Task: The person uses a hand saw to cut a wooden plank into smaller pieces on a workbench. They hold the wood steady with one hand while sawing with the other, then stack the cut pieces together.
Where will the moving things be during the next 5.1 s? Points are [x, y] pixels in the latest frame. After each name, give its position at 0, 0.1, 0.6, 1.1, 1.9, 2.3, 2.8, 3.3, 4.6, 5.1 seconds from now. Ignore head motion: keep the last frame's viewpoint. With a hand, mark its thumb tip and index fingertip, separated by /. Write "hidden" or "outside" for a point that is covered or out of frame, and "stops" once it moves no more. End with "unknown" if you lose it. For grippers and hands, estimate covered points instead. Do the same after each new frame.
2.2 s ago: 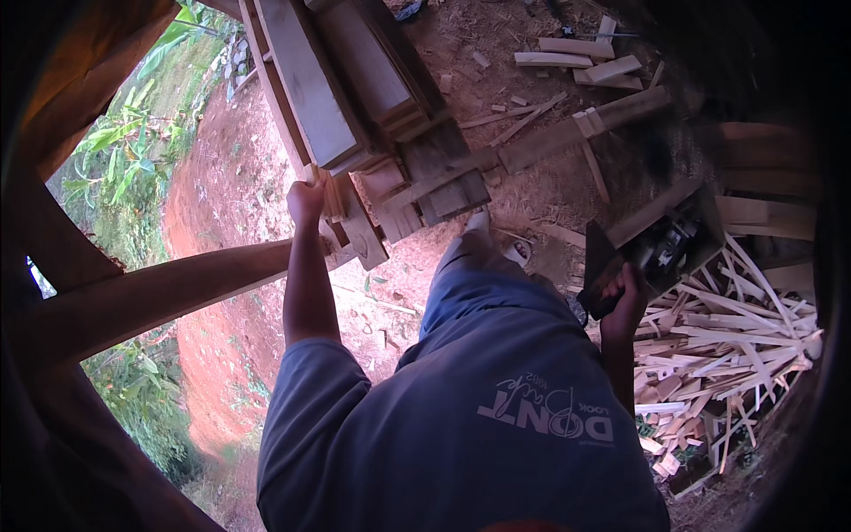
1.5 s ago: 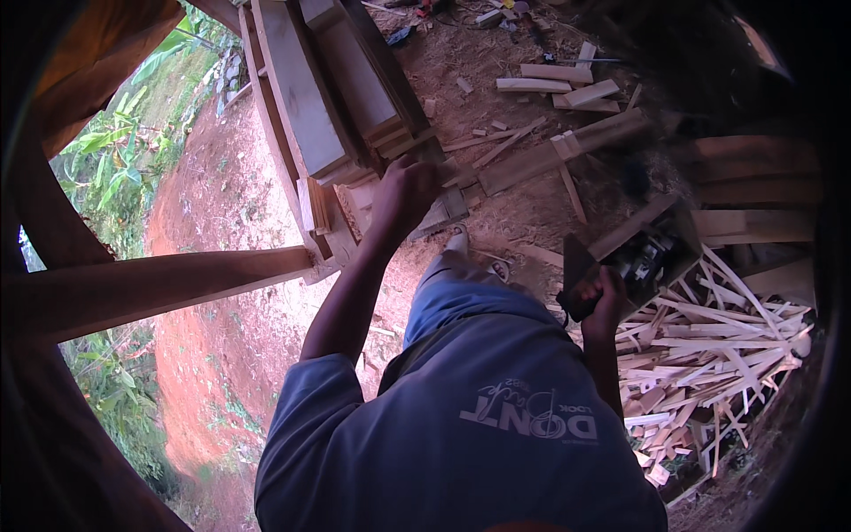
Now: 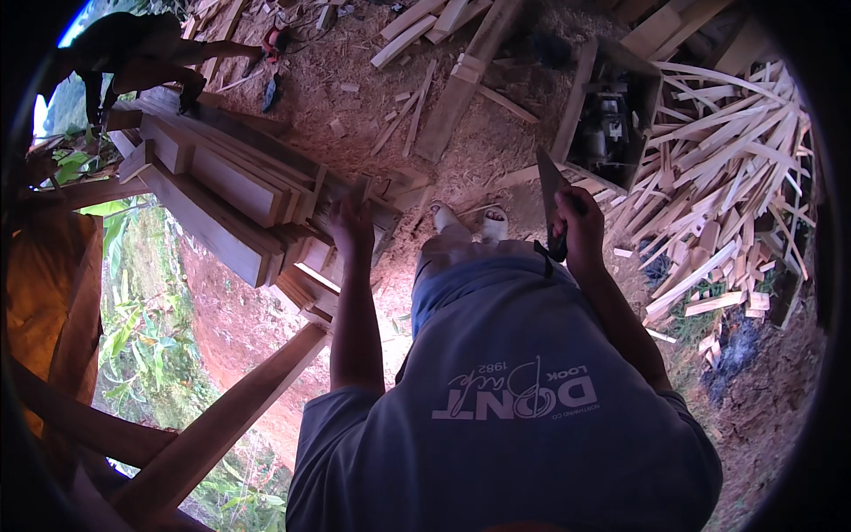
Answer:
hand saw: [553, 199] [553, 200] [553, 196] [552, 200] [551, 197] [552, 199] [524, 195] [539, 197] [531, 178] [456, 179]
long thin wooden strip: [394, 203] [394, 203] [394, 203] [394, 203] [394, 203] [394, 203] [394, 203] [394, 203] [395, 154] [402, 142]
short wooden slat: [358, 194] [358, 193] [359, 190] [361, 192] hidden hidden [298, 315] [279, 283] [376, 169] [382, 153]
left hand: [364, 205]/[352, 197] [364, 205]/[352, 197] [364, 202]/[353, 196] [364, 204]/[351, 194] [343, 166]/[344, 164] [347, 160]/[336, 158] [293, 313]/[304, 312] [282, 278]/[272, 282] [372, 209]/[362, 199] [378, 193]/[365, 185]
right hand: [558, 195]/[560, 193] [559, 196]/[560, 194] [559, 195]/[560, 195] [561, 195]/[559, 191] [574, 190]/[573, 192] [574, 188]/[573, 188] [545, 180]/[545, 180] [558, 185]/[559, 186] [570, 199]/[570, 167] [542, 238]/[533, 191]

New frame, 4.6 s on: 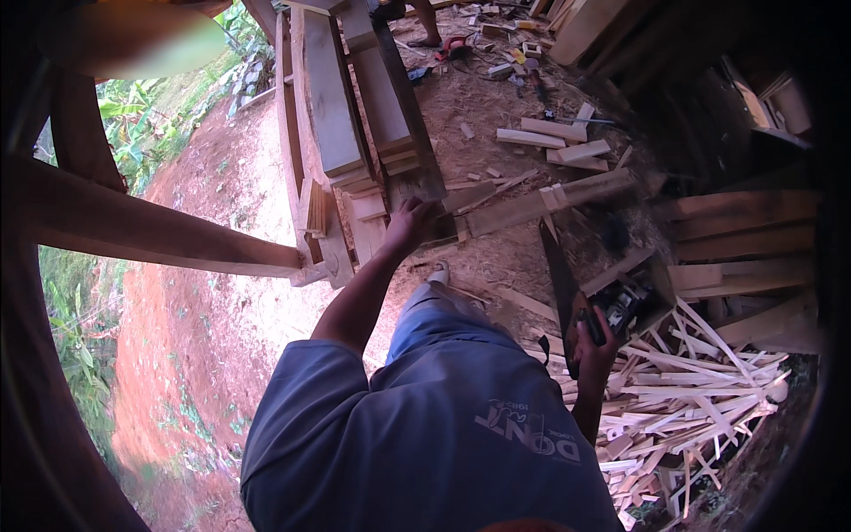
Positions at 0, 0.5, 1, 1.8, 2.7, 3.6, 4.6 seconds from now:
hand saw: [565, 293] [546, 246] [486, 247] [489, 246] [485, 249] [469, 213] [469, 217]
long thin wooden strip: [452, 203] [464, 200] stops
short wooden slat: [465, 197] [476, 191] [479, 191] stops
left hand: [435, 219]/[434, 205] [446, 213]/[443, 199] stops
right hand: [581, 324]/[594, 306] [570, 324]/[585, 292] [518, 318]/[529, 280] [518, 315]/[528, 279] [514, 317]/[526, 282] [493, 284]/[506, 253] [493, 285]/[502, 257]

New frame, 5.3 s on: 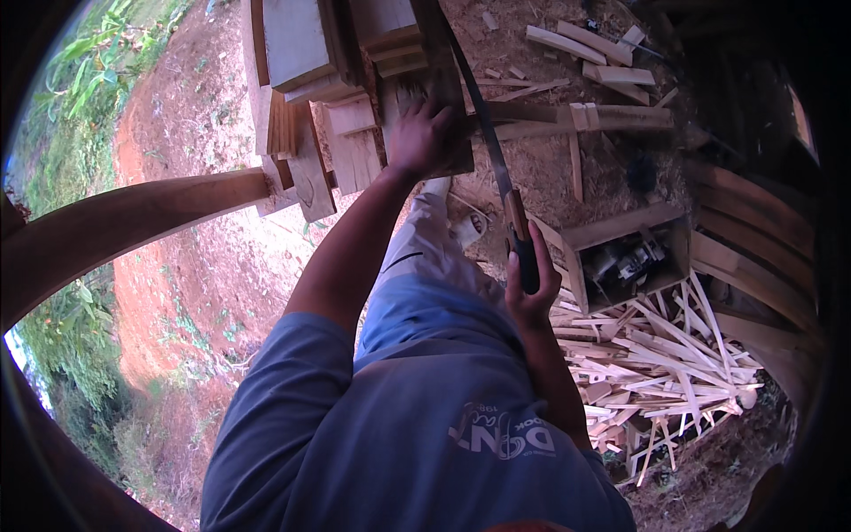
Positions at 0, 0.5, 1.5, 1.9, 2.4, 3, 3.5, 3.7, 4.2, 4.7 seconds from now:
hand saw: [496, 157] [506, 181] [589, 307] [589, 289] [578, 278] [569, 273] [566, 277] [567, 279] [563, 277] [581, 249]
long thin wooden strip: [489, 113] [492, 121] [471, 130] [474, 129] [413, 149] [413, 149] [413, 149] [413, 149] [413, 149] [445, 144]
short wooden slat: [517, 112] [516, 111] [489, 119] [490, 121] [407, 136] [279, 129] [257, 117] [263, 115] [259, 122] [259, 122]
left hand: [461, 133]/[452, 118] [464, 129]/[458, 116] [460, 134]/[455, 108] [467, 133]/[463, 118] [374, 163]/[363, 146] [287, 148]/[271, 152] [256, 138]/[247, 143] [263, 141]/[253, 144] [366, 165]/[349, 150] [423, 141]/[427, 127]
right hand: [514, 255]/[534, 222] [523, 291]/[543, 258] [579, 350]/[593, 339] [583, 342]/[595, 329] [584, 331]/[594, 318] [581, 309]/[591, 296] [574, 314]/[585, 302] [573, 315]/[583, 303] [571, 313]/[580, 301] [587, 297]/[598, 280]

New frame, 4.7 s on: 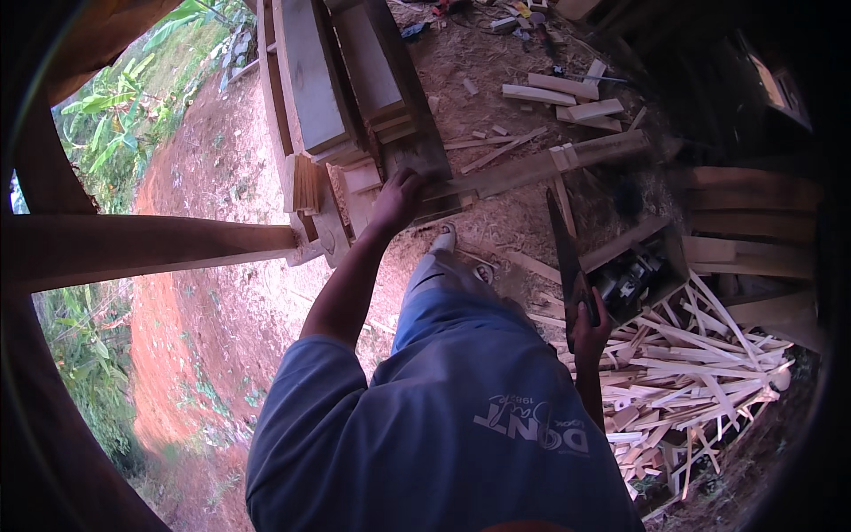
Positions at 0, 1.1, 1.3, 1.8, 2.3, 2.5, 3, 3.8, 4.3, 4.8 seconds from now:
hand saw: [569, 266] [459, 130] [461, 130] [463, 136] [461, 139] [462, 140] [465, 150] [474, 174] [476, 184] [474, 182]
long thin wooden strip: [436, 190] [469, 162] stops
left hand: [421, 193]/[423, 181] [454, 179]/[451, 165] stops
right hand: [583, 307]/[591, 291] [479, 194]/[493, 167] [479, 191]/[494, 164] [483, 197]/[494, 170] [480, 201]/[489, 176] [479, 203]/[489, 177] [481, 215]/[492, 189] [489, 246]/[502, 219] [491, 259]/[506, 232] [488, 257]/[504, 230]

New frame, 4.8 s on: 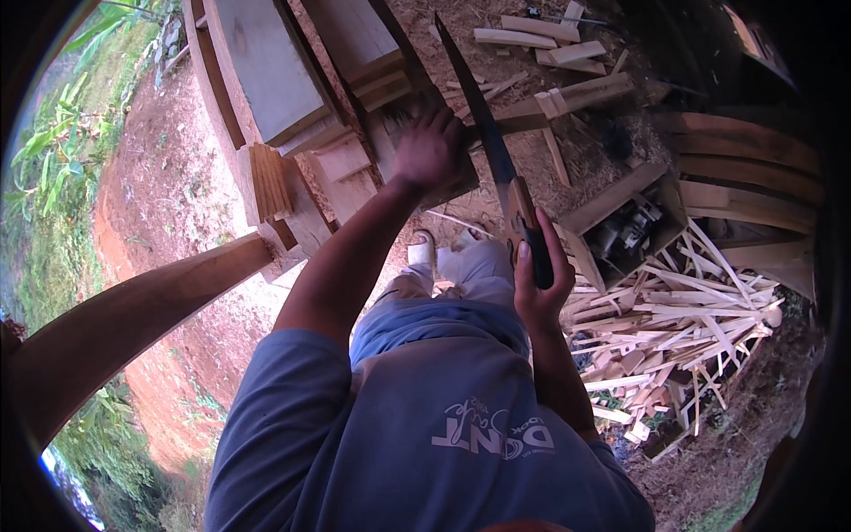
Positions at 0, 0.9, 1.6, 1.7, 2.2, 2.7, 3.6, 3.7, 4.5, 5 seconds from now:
hand saw: [496, 153] [522, 142] [511, 195] [511, 193] [512, 194] [508, 182] [498, 161] [498, 161] [495, 133] [486, 139]
long thin wooden strip: [483, 130] [482, 126] [484, 127] [484, 125] [485, 127] [483, 127] [478, 125] [478, 121] [474, 118] [460, 114]
left hand: [464, 143]/[457, 129] [467, 140]/[457, 127] [470, 137]/[459, 126] [470, 136]/[460, 125] [470, 138]/[461, 128] [469, 138]/[460, 128] [462, 136]/[454, 124] [460, 133]/[452, 123] [463, 132]/[451, 122] [441, 130]/[429, 110]
right hand: [524, 248]/[540, 213] [541, 241]/[558, 204] [540, 297]/[559, 259] [540, 297]/[560, 259] [542, 298]/[560, 262] [540, 291]/[554, 256] [528, 251]/[543, 214] [526, 251]/[541, 214] [526, 217]/[538, 179] [508, 236]/[528, 182]

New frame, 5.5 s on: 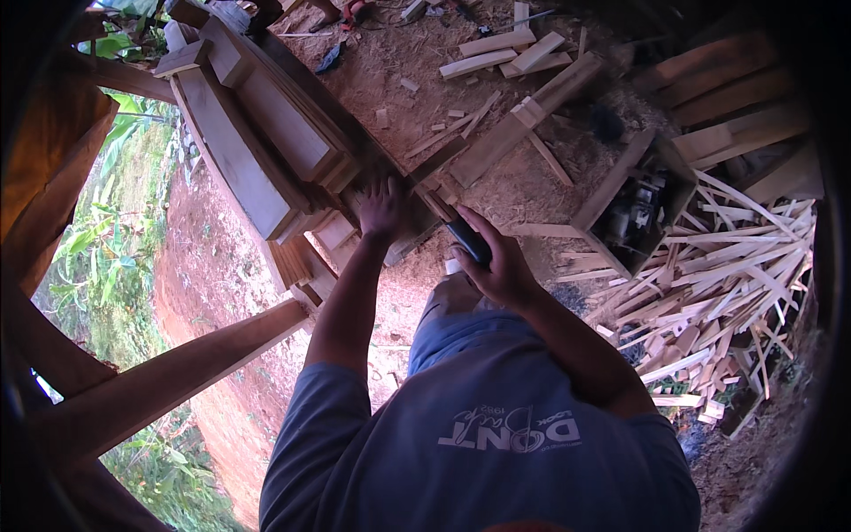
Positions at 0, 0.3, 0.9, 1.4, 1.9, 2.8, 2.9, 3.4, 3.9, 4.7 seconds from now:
hand saw: [415, 186] [408, 184] [439, 220] [390, 159] [419, 189] [401, 159] [415, 177] [441, 211] [403, 142] [550, 218]
long thin wooden strip: [420, 173] [422, 169] [423, 166] [425, 171] [421, 171] [428, 171] [426, 170] [427, 171] [428, 170] [495, 190]
left hand: [409, 192]/[388, 177] [410, 189]/[388, 175] [411, 187]/[389, 172] [412, 194]/[396, 173] [416, 186]/[402, 176] [416, 189]/[409, 176] [416, 187]/[409, 174] [417, 188]/[409, 174] [421, 185]/[409, 176] [503, 210]/[517, 203]
right hand: [455, 253]/[461, 207] [442, 246]/[444, 206] [479, 294]/[476, 257] [431, 216]/[427, 185] [469, 256]/[465, 222] [447, 217]/[445, 187] [466, 238]/[465, 207] [491, 286]/[491, 250] [451, 195]/[450, 164] [541, 273]/[567, 246]

